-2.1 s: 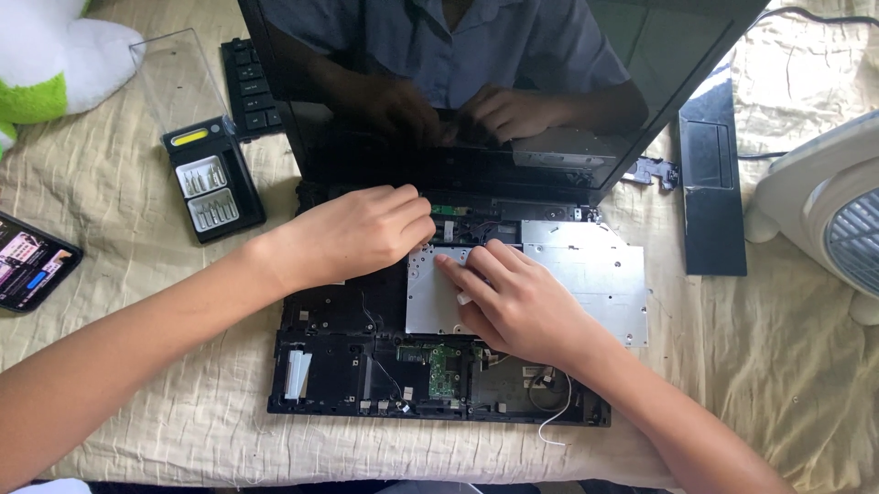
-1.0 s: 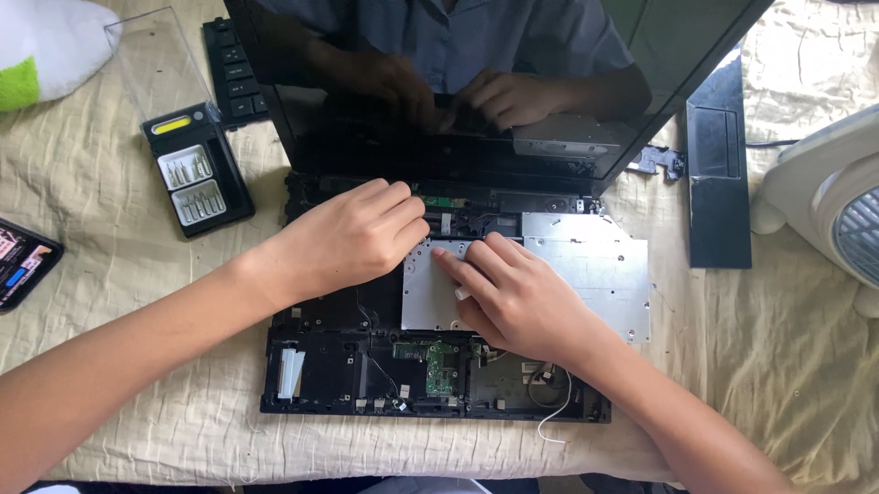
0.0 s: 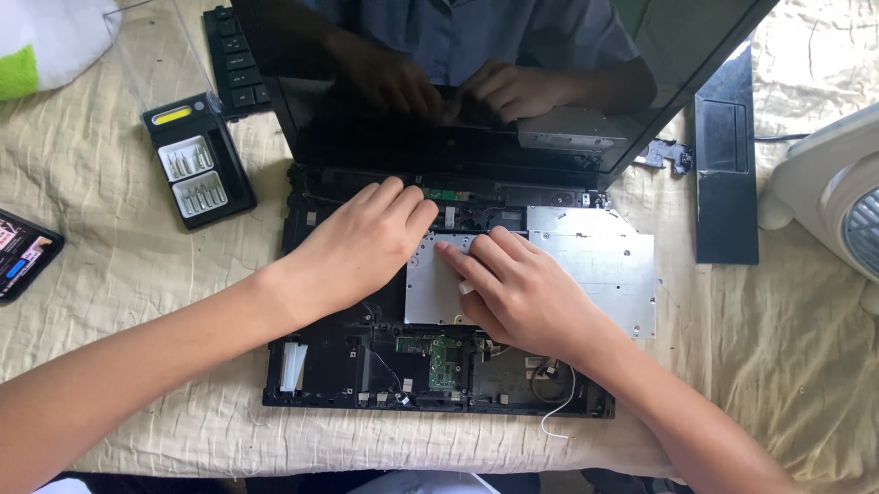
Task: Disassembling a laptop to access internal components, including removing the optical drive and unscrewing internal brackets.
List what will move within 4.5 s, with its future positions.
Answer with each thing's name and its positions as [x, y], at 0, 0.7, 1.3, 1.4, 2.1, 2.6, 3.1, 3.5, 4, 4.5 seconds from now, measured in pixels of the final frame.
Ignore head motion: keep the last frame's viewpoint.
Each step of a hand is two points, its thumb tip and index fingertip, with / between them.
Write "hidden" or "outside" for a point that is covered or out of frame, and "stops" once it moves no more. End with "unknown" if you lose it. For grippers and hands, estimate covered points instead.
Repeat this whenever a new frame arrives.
left hand: [409, 219]/[413, 218] [420, 227]/[403, 229] [427, 220]/[413, 220] [425, 220]/[407, 220] [421, 226]/[400, 228] [426, 222]/[406, 227] [421, 217]/[412, 220] [411, 228]/[415, 220] [425, 222]/[419, 215] [421, 221]/[402, 230]

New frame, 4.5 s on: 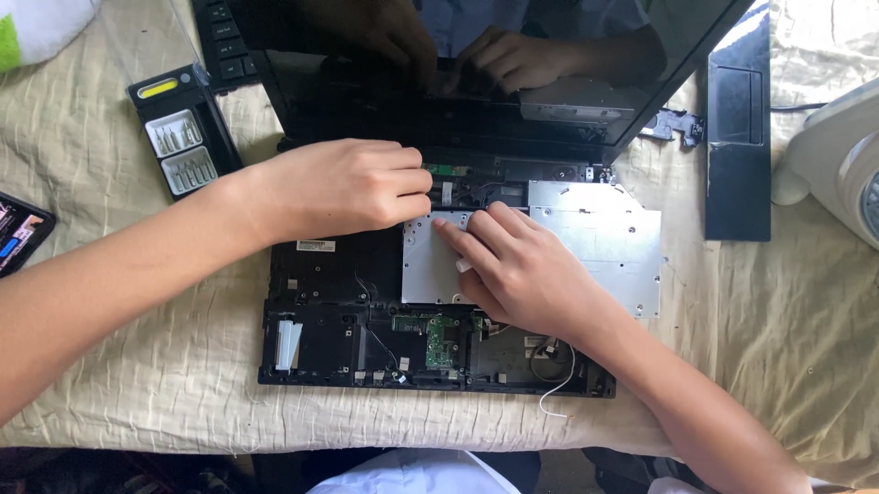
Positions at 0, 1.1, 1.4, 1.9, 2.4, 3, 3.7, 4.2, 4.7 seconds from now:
left hand: [415, 193]/[395, 203] [409, 183]/[400, 199] [403, 182]/[408, 195] [400, 195]/[404, 187] [494, 165]/[525, 145] [563, 144]/[579, 139] [560, 149]/[577, 140] [568, 139]/[567, 148] [566, 140]/[564, 151]
right hand: [462, 262]/[442, 231] [461, 258]/[442, 228] [459, 257]/[441, 226] [462, 259]/[443, 228] [468, 260]/[463, 243] [473, 260]/[467, 242] [473, 260]/[464, 239] stops

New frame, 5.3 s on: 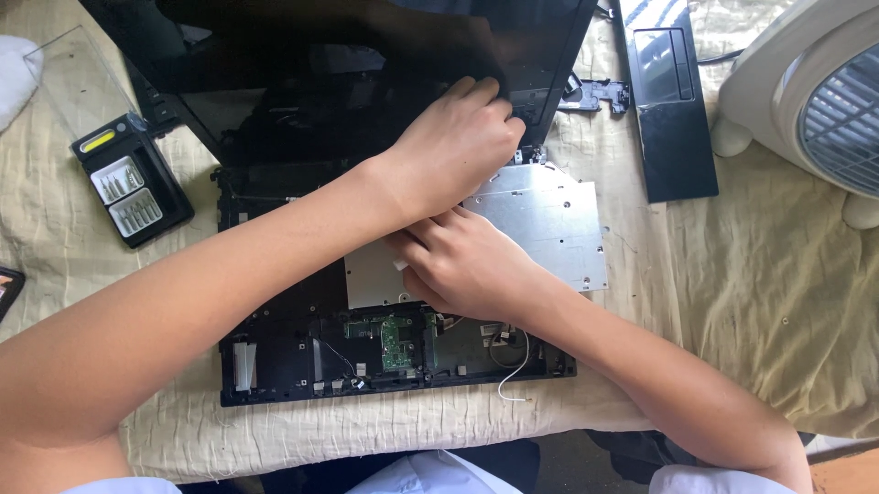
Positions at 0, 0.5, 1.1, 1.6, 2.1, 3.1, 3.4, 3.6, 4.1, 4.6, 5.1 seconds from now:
white precision screwdriver: [400, 265] [400, 264] [406, 247] [413, 226] [294, 156] [316, 226] [308, 226] [305, 228] hidden hidden hidden
left hand: [483, 135]/[494, 146] [479, 132]/[508, 133] [447, 323]/[486, 351] unknown
right hand: [407, 264]/[389, 237] [406, 262]/[390, 237] [406, 272]/[394, 236] [384, 229]/[371, 200] [241, 169]/[271, 177] [324, 235]/[321, 238] [318, 235]/[316, 241] [310, 242]/[315, 250] [292, 236]/[299, 235] [297, 245]/[306, 238] [313, 241]/[304, 227]

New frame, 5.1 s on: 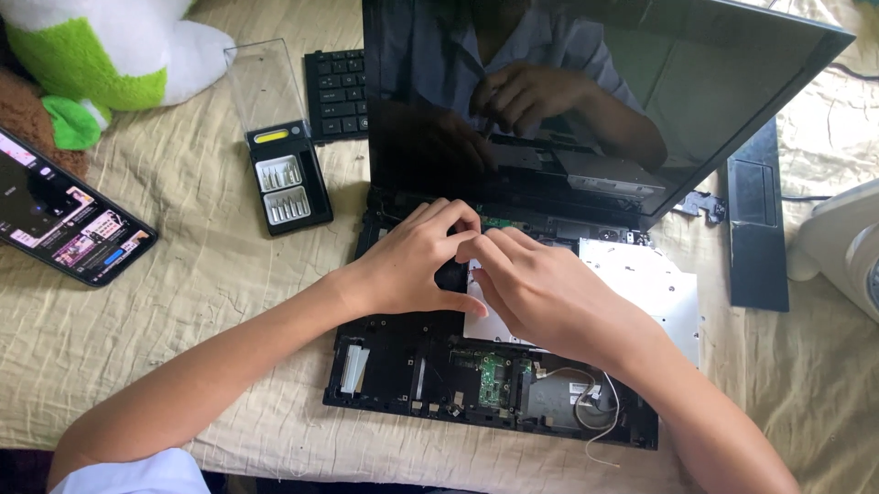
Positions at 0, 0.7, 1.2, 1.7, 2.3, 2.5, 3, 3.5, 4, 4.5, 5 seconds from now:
left hand: [487, 317]/[459, 263] [484, 314]/[460, 263] [488, 313]/[467, 260] [487, 314]/[464, 260] [487, 316]/[473, 258] [487, 317]/[476, 258] [490, 317]/[478, 257] [483, 281]/[466, 276] [477, 276]/[460, 274] [514, 249]/[495, 240] [615, 223]/[627, 219]
right hand: [478, 270]/[470, 257] [480, 273]/[464, 254] [479, 276]/[471, 273] [474, 274]/[475, 259] [479, 277]/[481, 263] [488, 271]/[480, 257] [510, 264]/[497, 254] [501, 320]/[501, 318] [490, 309]/[498, 307] [498, 316]/[494, 301] [502, 332]/[502, 319]

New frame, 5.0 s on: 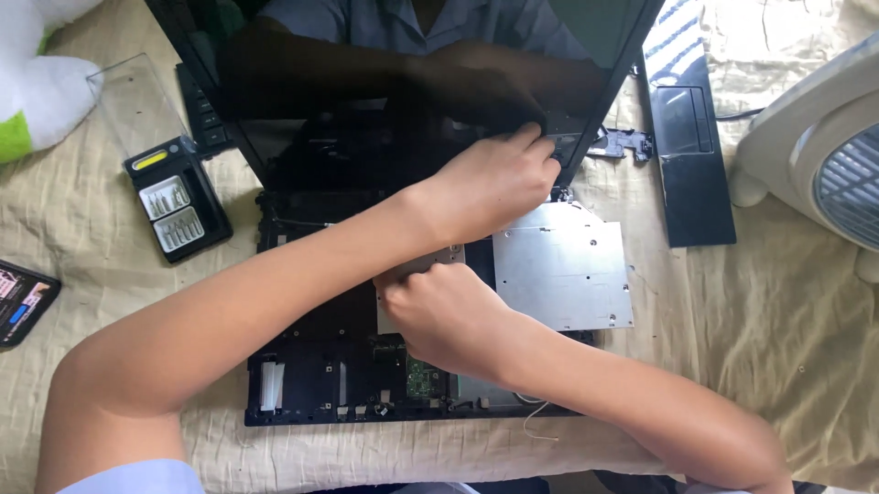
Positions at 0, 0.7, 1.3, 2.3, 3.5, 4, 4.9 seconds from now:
white precision screwdriver: hidden hidden [516, 230] [524, 243] [519, 247] [522, 244] [460, 106]
small perforated metal cover plate: [419, 269] [419, 269] [435, 290] [432, 278] [448, 281] [391, 172] [212, 37]
left hand: [524, 182]/[533, 176] [448, 195]/[464, 161] [442, 334]/[464, 221] [421, 306]/[464, 255] [433, 311]/[458, 273] [342, 165]/[377, 171] outside
right hand: [417, 320]/[415, 306] [438, 297]/[443, 286] [497, 227]/[512, 231] [505, 247]/[520, 248] [500, 249]/[519, 251] [504, 244]/[517, 244] [412, 121]/[428, 143]

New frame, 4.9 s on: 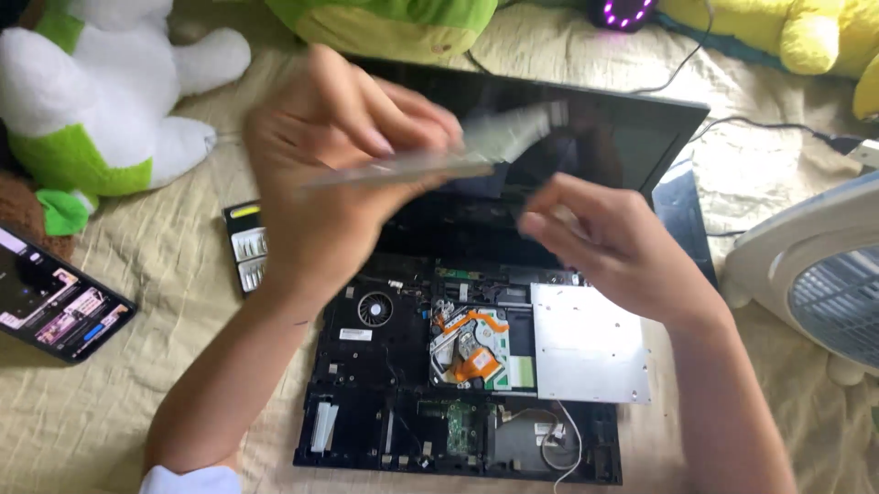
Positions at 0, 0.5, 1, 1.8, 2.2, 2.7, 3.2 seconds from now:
white precision screwdriver: [566, 220] [575, 239] hidden hidden [682, 186] [727, 275] [694, 244]
small perforated metal cover plate: [426, 162] [487, 246] [543, 206] [537, 230] [530, 192] [499, 213] [506, 221]
left hand: [463, 158]/[386, 150] [493, 195]/[495, 182] [479, 170]/[490, 139] [478, 215]/[480, 213] [486, 204]/[484, 207] [505, 230]/[521, 220] [506, 237]/[535, 234]
right hand: [530, 225]/[535, 240] [548, 246]/[564, 176] [601, 204]/[597, 202] [579, 189]/[572, 227] [639, 181]/[635, 155] [771, 269]/[743, 255] [724, 228]/[696, 232]

